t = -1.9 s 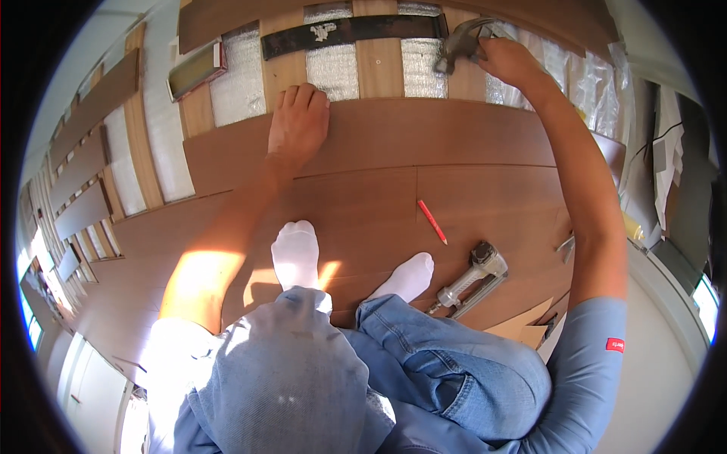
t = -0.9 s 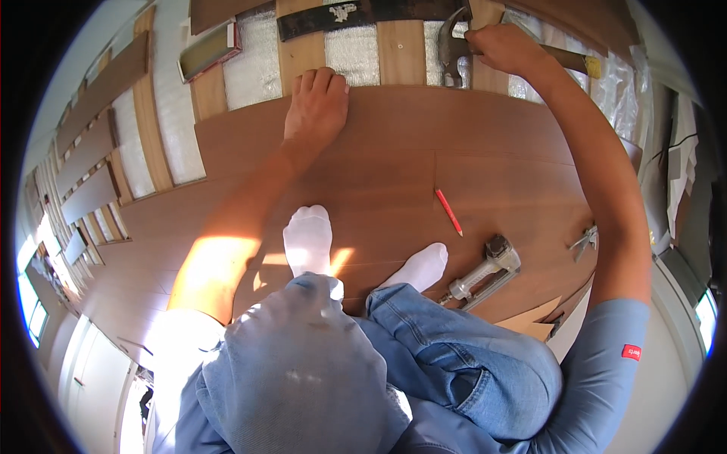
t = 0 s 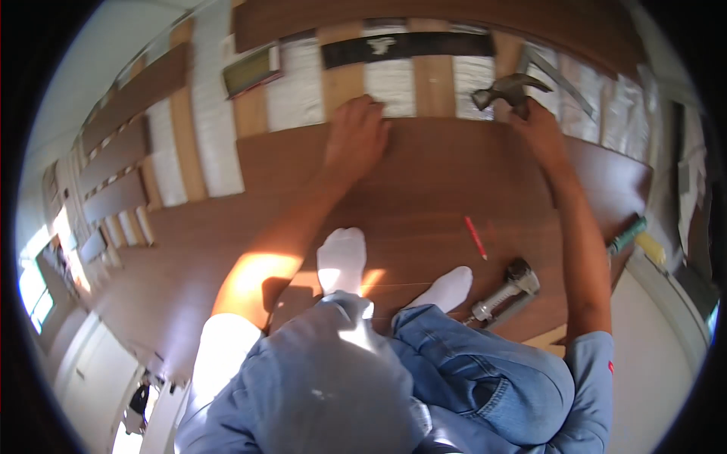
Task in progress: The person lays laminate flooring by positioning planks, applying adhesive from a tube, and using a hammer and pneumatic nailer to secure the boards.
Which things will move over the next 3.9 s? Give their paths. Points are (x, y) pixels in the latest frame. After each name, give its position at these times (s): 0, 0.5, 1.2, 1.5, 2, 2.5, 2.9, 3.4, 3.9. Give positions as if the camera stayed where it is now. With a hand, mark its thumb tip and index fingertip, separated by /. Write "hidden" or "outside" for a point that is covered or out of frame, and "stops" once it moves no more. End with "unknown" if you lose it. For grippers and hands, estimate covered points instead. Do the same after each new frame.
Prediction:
claw hammer with wooden handle: (532, 119) (552, 209) (494, 196) (480, 166) (201, 172) (208, 215) (209, 215) (206, 218) (187, 180)
left hand: (383, 130)/(382, 112) (271, 223)/(269, 197) (213, 190)/(208, 181) (267, 167)/(265, 150) (217, 169)/(212, 172) (220, 209)/(211, 195) (219, 212)/(209, 192) (214, 217)/(208, 196) (187, 184)/(179, 169)
right hand: (515, 114)/(525, 113) (540, 187)/(542, 191) (485, 178)/(496, 183) (463, 151)/(471, 150) (557, 163)/(567, 159) (569, 172)/(583, 168) (569, 174)/(583, 169) (567, 179)/(580, 173) (523, 220)/(538, 209)

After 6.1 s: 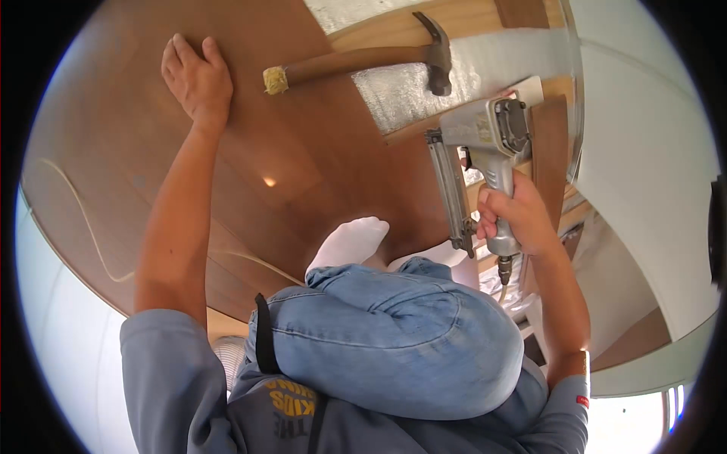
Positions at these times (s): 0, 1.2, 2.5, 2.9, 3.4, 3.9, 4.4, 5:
silver pneumatic nailer: (483, 159) (462, 134) (540, 246) (519, 240) (496, 248) (501, 236) (507, 247) (510, 249)
left hand: (211, 37)/(178, 34) (215, 37)/(185, 33) (224, 24)/(194, 10) (496, 120)/(508, 120) (482, 116)/(481, 109) (484, 117)/(482, 110) (479, 112)/(479, 109) (484, 107)/(487, 105)
right hand: (488, 195)/(480, 189) (476, 161)/(468, 156) (540, 267)/(529, 233) (521, 255)/(512, 230) (504, 255)/(498, 236) (504, 244)/(491, 247) (504, 258)/(498, 251) (507, 260)/(502, 246)

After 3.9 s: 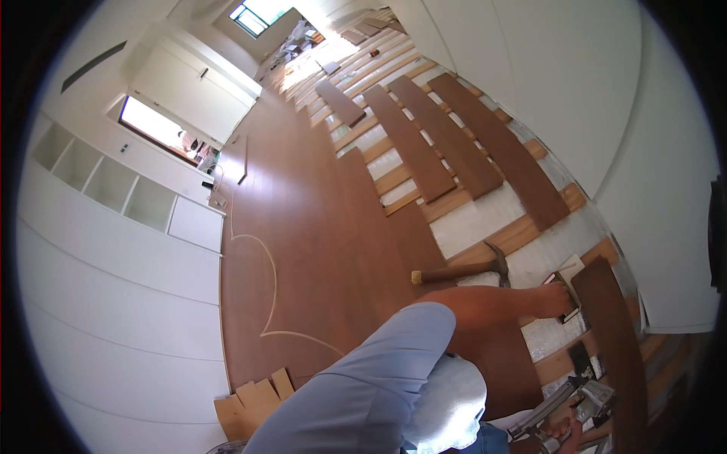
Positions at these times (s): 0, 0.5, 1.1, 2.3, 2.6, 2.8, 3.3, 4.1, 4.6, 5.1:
silver pneumatic nailer: (574, 409) (572, 412) (574, 411) (600, 398) (608, 389) (608, 394) (608, 406) (601, 390) (599, 387) (595, 387)
strip of nails: hidden hidden hidden (562, 306) (574, 371) (564, 388) (512, 417) (571, 375) (570, 376) (582, 364)
left hand: (556, 309)/(555, 305) (549, 304)/(550, 303) (548, 298)/(552, 297) (566, 300)/(567, 303) (572, 379)/(570, 375) (553, 404)/(564, 388) (512, 424)/(526, 410) (583, 367)/(578, 360) (580, 365)/(572, 362) (583, 359)/(575, 358)
right hand: (578, 418)/(564, 423) (569, 424)/(566, 419) (570, 421)/(569, 412) (593, 412)/(593, 397) (605, 408)/(605, 383) (606, 410)/(606, 385) (609, 419)/(611, 396) (598, 403)/(598, 386) (593, 400)/(586, 403) (593, 400)/(591, 380)

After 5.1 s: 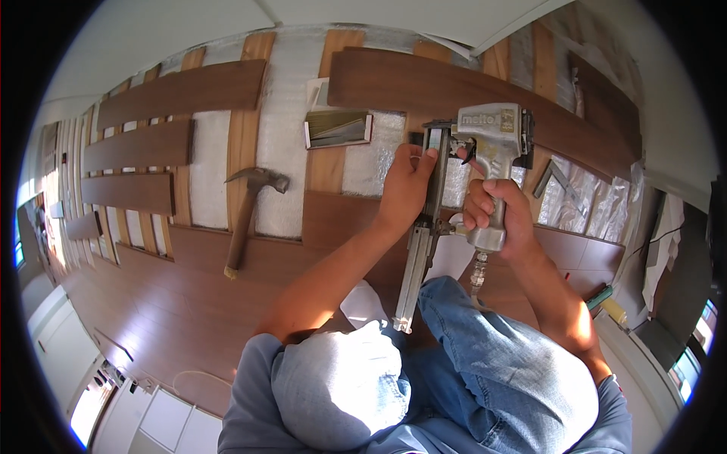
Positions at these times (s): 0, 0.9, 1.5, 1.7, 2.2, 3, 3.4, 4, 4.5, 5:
silver pneumatic nailer: (475, 165) (422, 175) (341, 190) (335, 193) (340, 186) (436, 204) (444, 202) (457, 205) (513, 220) (513, 217)
left hand: (428, 150)/(420, 155) (348, 211)/(360, 203) (229, 309)/(221, 313) (229, 307)/(219, 313) (229, 307)/(219, 312) (227, 307)/(217, 314) (226, 307)/(216, 314) (224, 307)/(216, 313) (221, 306)/(213, 310) (345, 210)/(343, 192)
right hand: (491, 181)/(462, 161) (440, 166)/(418, 160) (346, 185)/(336, 187) (340, 193)/(332, 194) (340, 195)/(342, 197) (439, 211)/(431, 211) (449, 216)/(441, 217) (461, 222)/(452, 222) (518, 229)/(507, 226) (520, 232)/(505, 228)

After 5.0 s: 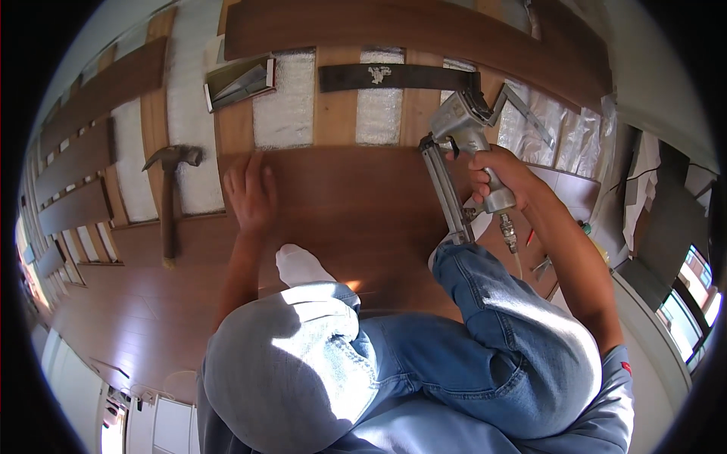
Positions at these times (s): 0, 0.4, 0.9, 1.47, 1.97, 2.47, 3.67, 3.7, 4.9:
silver pneumatic nailer: (461, 148) (456, 147) (473, 150) (522, 160) (526, 162) (538, 167) (562, 176) (563, 177) (590, 182)
left hand: (264, 169)/(257, 150) (301, 111)/(300, 95) (294, 114)/(296, 96) (290, 113)/(291, 102) (285, 113)/(286, 102) (278, 120)/(282, 103) (272, 120)/(272, 105) (273, 120)/(273, 105) (271, 120)/(268, 109)
right hand: (471, 164)/(453, 162) (463, 167)/(447, 163) (482, 168)/(469, 165) (523, 170)/(512, 174) (531, 173)/(519, 175) (548, 184)/(534, 176) (573, 190)/(566, 188) (573, 190)/(566, 188) (593, 193)/(591, 191)

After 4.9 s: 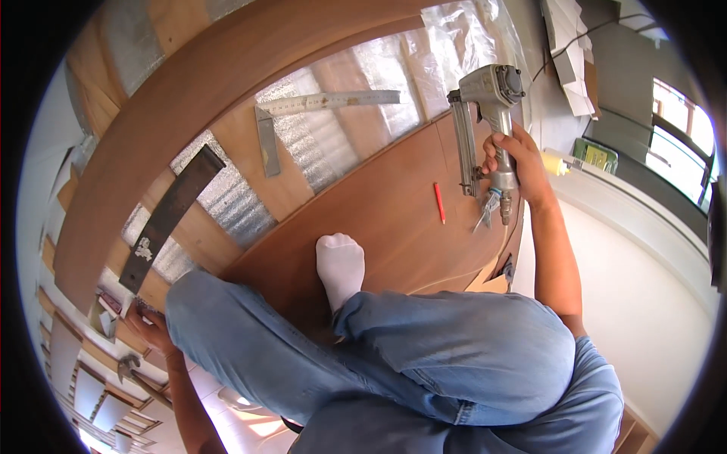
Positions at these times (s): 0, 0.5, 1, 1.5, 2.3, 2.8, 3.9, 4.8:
claw hammer with wooden handle: (145, 384) (145, 384) hidden hidden hidden (149, 384) (143, 372) (120, 349)
silver pneumatic nailer: (486, 119) (472, 229) (447, 249) (437, 254) (464, 247) hidden hidden hidden
left hand: (142, 309)/(134, 301) (144, 300)/(135, 293) (127, 306)/(127, 294) (107, 317)/(111, 308) (134, 357)/(132, 348) (189, 421)/(185, 415) (142, 374)/(141, 363) (212, 361)/(190, 358)
right hand: (494, 141)/(490, 136) (455, 254)/(484, 234) (429, 270)/(455, 253) (420, 275)/(445, 259) (421, 215)/(433, 194) (445, 184)/(451, 171) (129, 373)/(129, 350) (130, 351)/(130, 346)

